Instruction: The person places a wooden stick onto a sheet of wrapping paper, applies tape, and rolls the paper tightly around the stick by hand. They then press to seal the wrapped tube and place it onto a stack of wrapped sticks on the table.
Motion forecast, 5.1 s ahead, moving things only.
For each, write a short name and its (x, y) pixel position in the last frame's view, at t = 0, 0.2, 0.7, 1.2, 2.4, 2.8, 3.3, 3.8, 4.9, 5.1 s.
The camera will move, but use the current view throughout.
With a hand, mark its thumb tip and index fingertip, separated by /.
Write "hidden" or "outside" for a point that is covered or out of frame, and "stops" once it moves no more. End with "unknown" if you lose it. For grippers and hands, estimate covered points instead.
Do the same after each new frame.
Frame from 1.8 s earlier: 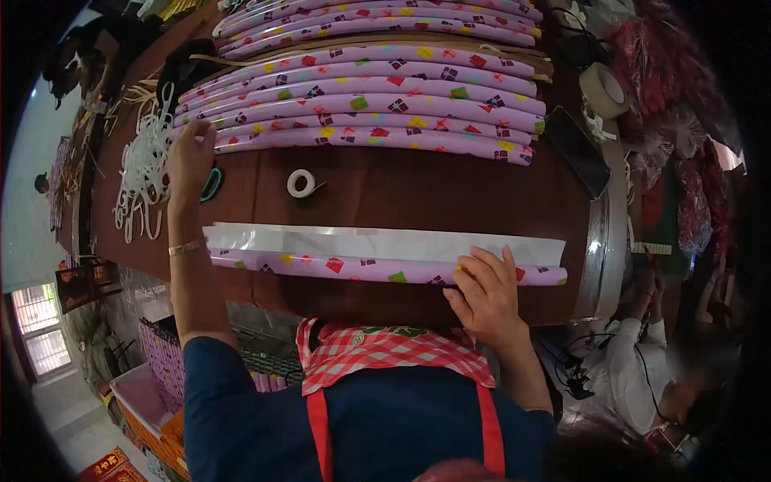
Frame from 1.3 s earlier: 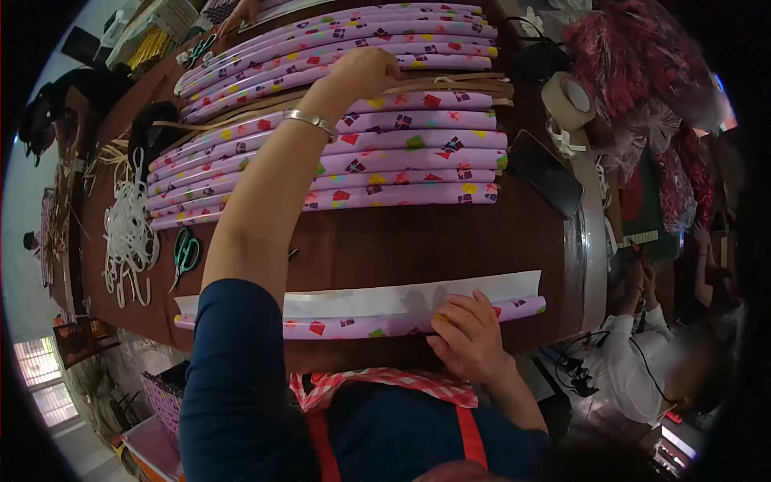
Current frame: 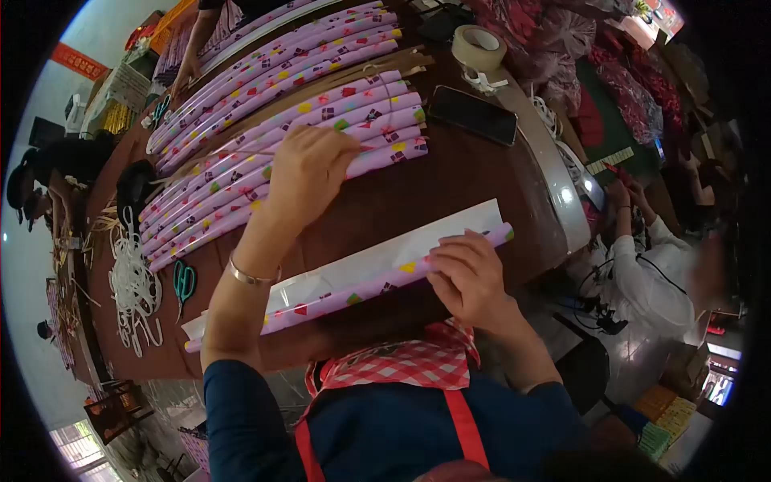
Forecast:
purple gift-print wrapping paper sheet: (355, 287) (378, 278) (397, 268) (389, 267) stops
thin flat wooden stick: (289, 152) (380, 239) (333, 273) (340, 257) (351, 275) (349, 277) (352, 272) (372, 260) stops
left hand: (353, 150)/(351, 147) (386, 245)/(393, 238) (391, 276)/(395, 273) (415, 301)/(410, 278) (379, 271)/(380, 267) (379, 274)/(385, 268) (377, 276)/(377, 270) (363, 264)/(364, 257) (355, 261)/(356, 256) (354, 262)/(356, 257)
right hand: (429, 277)/(434, 265) (428, 273)/(443, 239) (455, 289)/(455, 290) (443, 301)/(445, 297) (489, 262)/(492, 264) (495, 259)/(494, 264) (503, 244)/(507, 249) (515, 207)/(516, 206) (507, 203)/(509, 202) (506, 203)/(508, 202)

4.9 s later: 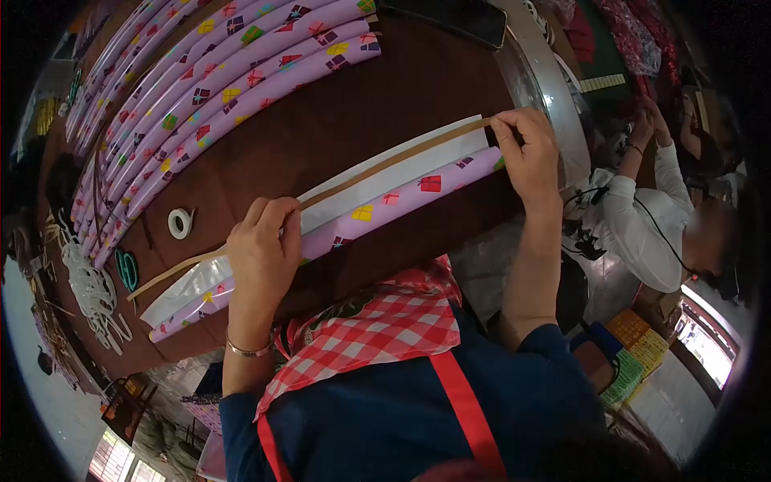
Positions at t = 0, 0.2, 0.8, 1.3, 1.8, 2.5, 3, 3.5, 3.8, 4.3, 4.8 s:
purple gift-print wrapping paper sheet: (337, 223) (337, 223) (337, 223) (337, 223) (337, 223) (337, 223) (337, 223) (337, 223) (337, 223) (337, 223) (323, 231)
right hand: (496, 122)/(498, 121) (495, 121)/(496, 120) (494, 120)/(497, 118) (492, 120)/(496, 120) (492, 119)/(496, 119) (489, 121)/(494, 122) (489, 120)/(495, 121) (489, 119)/(496, 119) (498, 115)/(502, 111) (489, 117)/(482, 104) (482, 124)/(486, 116)

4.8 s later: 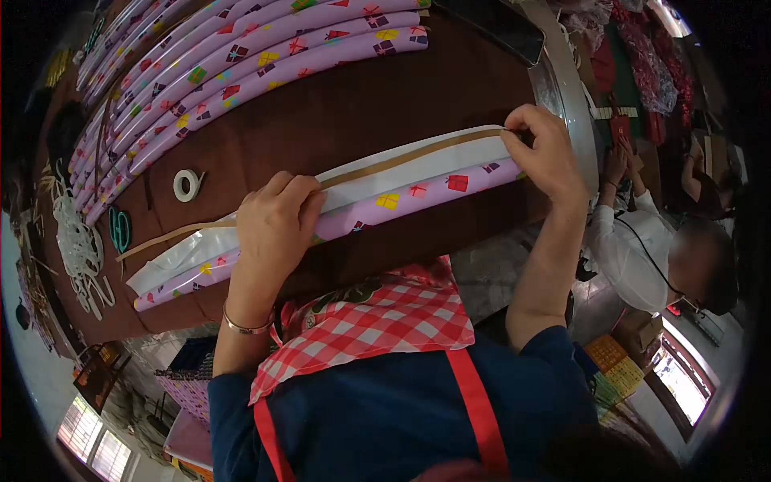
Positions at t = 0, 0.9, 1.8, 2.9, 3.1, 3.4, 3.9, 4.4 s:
purple gift-print wrapping paper sheet: (352, 210) (313, 225) (300, 231) (307, 227) stops
thin flat wooden stick: (328, 183) (290, 206) (275, 206) (271, 199) (273, 198) (255, 205) (263, 208) (269, 207)
white tape backing strip: hidden hidden hidden (192, 232) (189, 236) (151, 227) (159, 206) (159, 206)
left hand: (317, 195)/(313, 192) (257, 230)/(255, 223) (249, 209)/(241, 206) (152, 254)/(149, 257) (153, 258)/(150, 258) (202, 236)/(194, 222) (208, 246)/(202, 242) (210, 239)/(204, 240)
right hand: (510, 133)/(515, 127) (518, 127)/(517, 116) (463, 157)/(463, 140) (394, 205)/(390, 185) (392, 205)/(389, 185) (393, 205)/(389, 183) (390, 214)/(389, 186) (398, 223)/(396, 185)

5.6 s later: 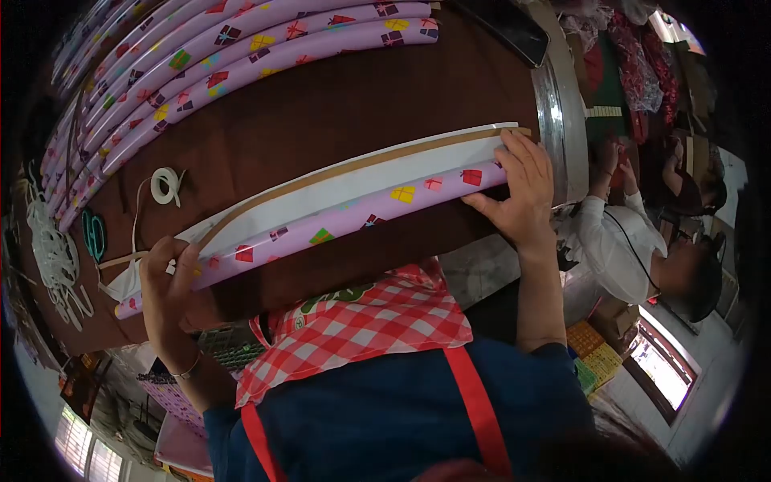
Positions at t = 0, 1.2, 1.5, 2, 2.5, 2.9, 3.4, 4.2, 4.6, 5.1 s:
purple gift-print wrapping paper sheet: (328, 217) (332, 217) (336, 217) (321, 219) (302, 225) (289, 232) (290, 231) (289, 230) (285, 229) (266, 239)
thin flat wooden stick: (317, 177) (322, 186) (328, 182) (313, 195) (293, 196) (278, 197) (279, 196) (278, 196) (278, 194) (258, 204)
left hand: (192, 248)/(189, 257) (192, 251)/(187, 264) (196, 248)/(190, 262) (201, 251)/(194, 258) (202, 240)/(194, 248) (201, 233)/(193, 244) (203, 231)/(194, 243) (203, 230)/(194, 241) (202, 227)/(192, 236) (197, 228)/(187, 233)
right hand: (463, 196)/(499, 152) (479, 187)/(507, 153) (535, 127)/(544, 116) (522, 126)/(527, 134) (524, 123)/(526, 135) (523, 122)/(524, 135) (522, 121)/(525, 136) (519, 119)/(524, 129) (527, 120)/(528, 117) (480, 131)/(492, 111)

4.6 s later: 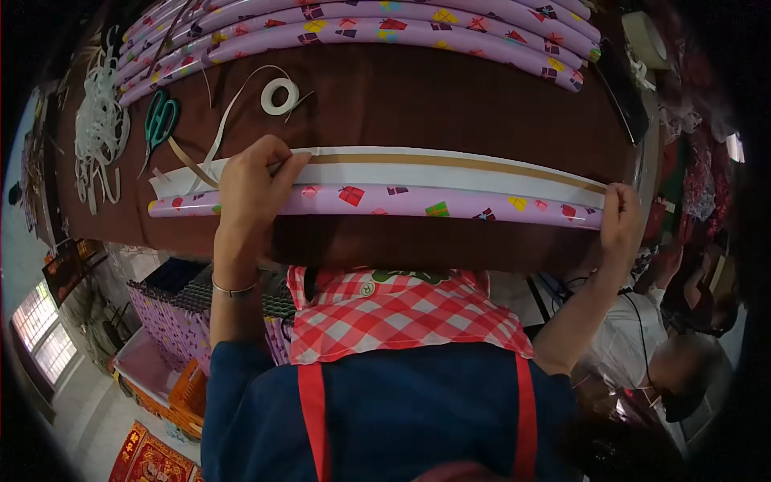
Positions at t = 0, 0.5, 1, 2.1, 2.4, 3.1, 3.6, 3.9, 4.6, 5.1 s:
purple gift-print wrapping paper sheet: (388, 193) (374, 194) (337, 193) (325, 194) (318, 191) (307, 195) (309, 193) (322, 191) (321, 181) (317, 181)
thin flat wooden stick: (385, 158) (378, 157) (330, 160) (311, 163) (313, 162) (305, 161) (309, 163) (317, 162) stops
left hand: (302, 155)/(284, 161) (297, 154)/(282, 155) (317, 149)/(303, 154) (270, 158)/(273, 154) (273, 158)/(279, 156) (275, 154)/(281, 158) (279, 167)/(279, 154) (297, 189)/(288, 154) (321, 197)/(307, 148) (322, 195)/(303, 147)
right hand: (612, 187)/(612, 185) (589, 182)/(600, 170) (384, 219)/(378, 189) (366, 220)/(360, 185) (340, 216)/(334, 182) (316, 211)/(313, 181) (328, 223)/(325, 194) (348, 205)/(351, 176) (336, 217)/(335, 178) (333, 209)/(335, 176)

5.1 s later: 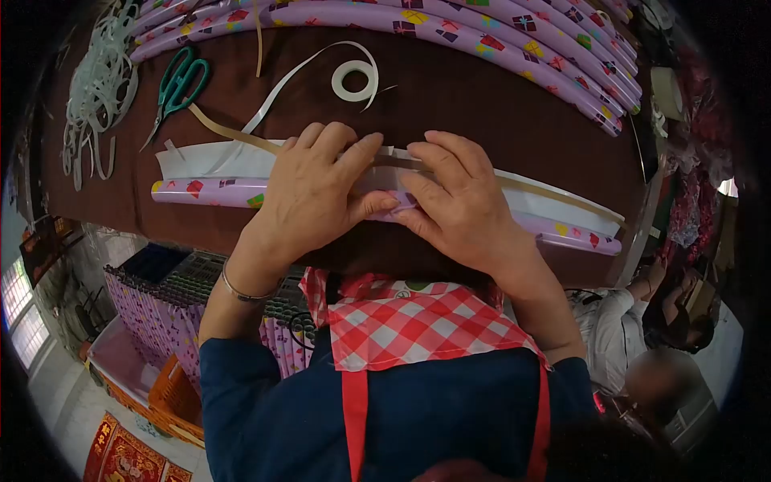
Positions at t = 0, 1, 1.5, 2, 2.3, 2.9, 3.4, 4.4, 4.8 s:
purple gift-print wrapping paper sheet: (388, 184) (386, 197) (382, 197) (383, 203) (384, 204) (385, 205) (385, 206) (384, 197) (392, 203)
left hand: (393, 201)/(378, 144) (365, 149)/(363, 145) (328, 157)/(329, 145) (366, 166)/(364, 158) (373, 161)/(371, 155) (377, 163)/(382, 154) (375, 165)/(383, 150) (331, 170)/(335, 140) (397, 208)/(384, 153)

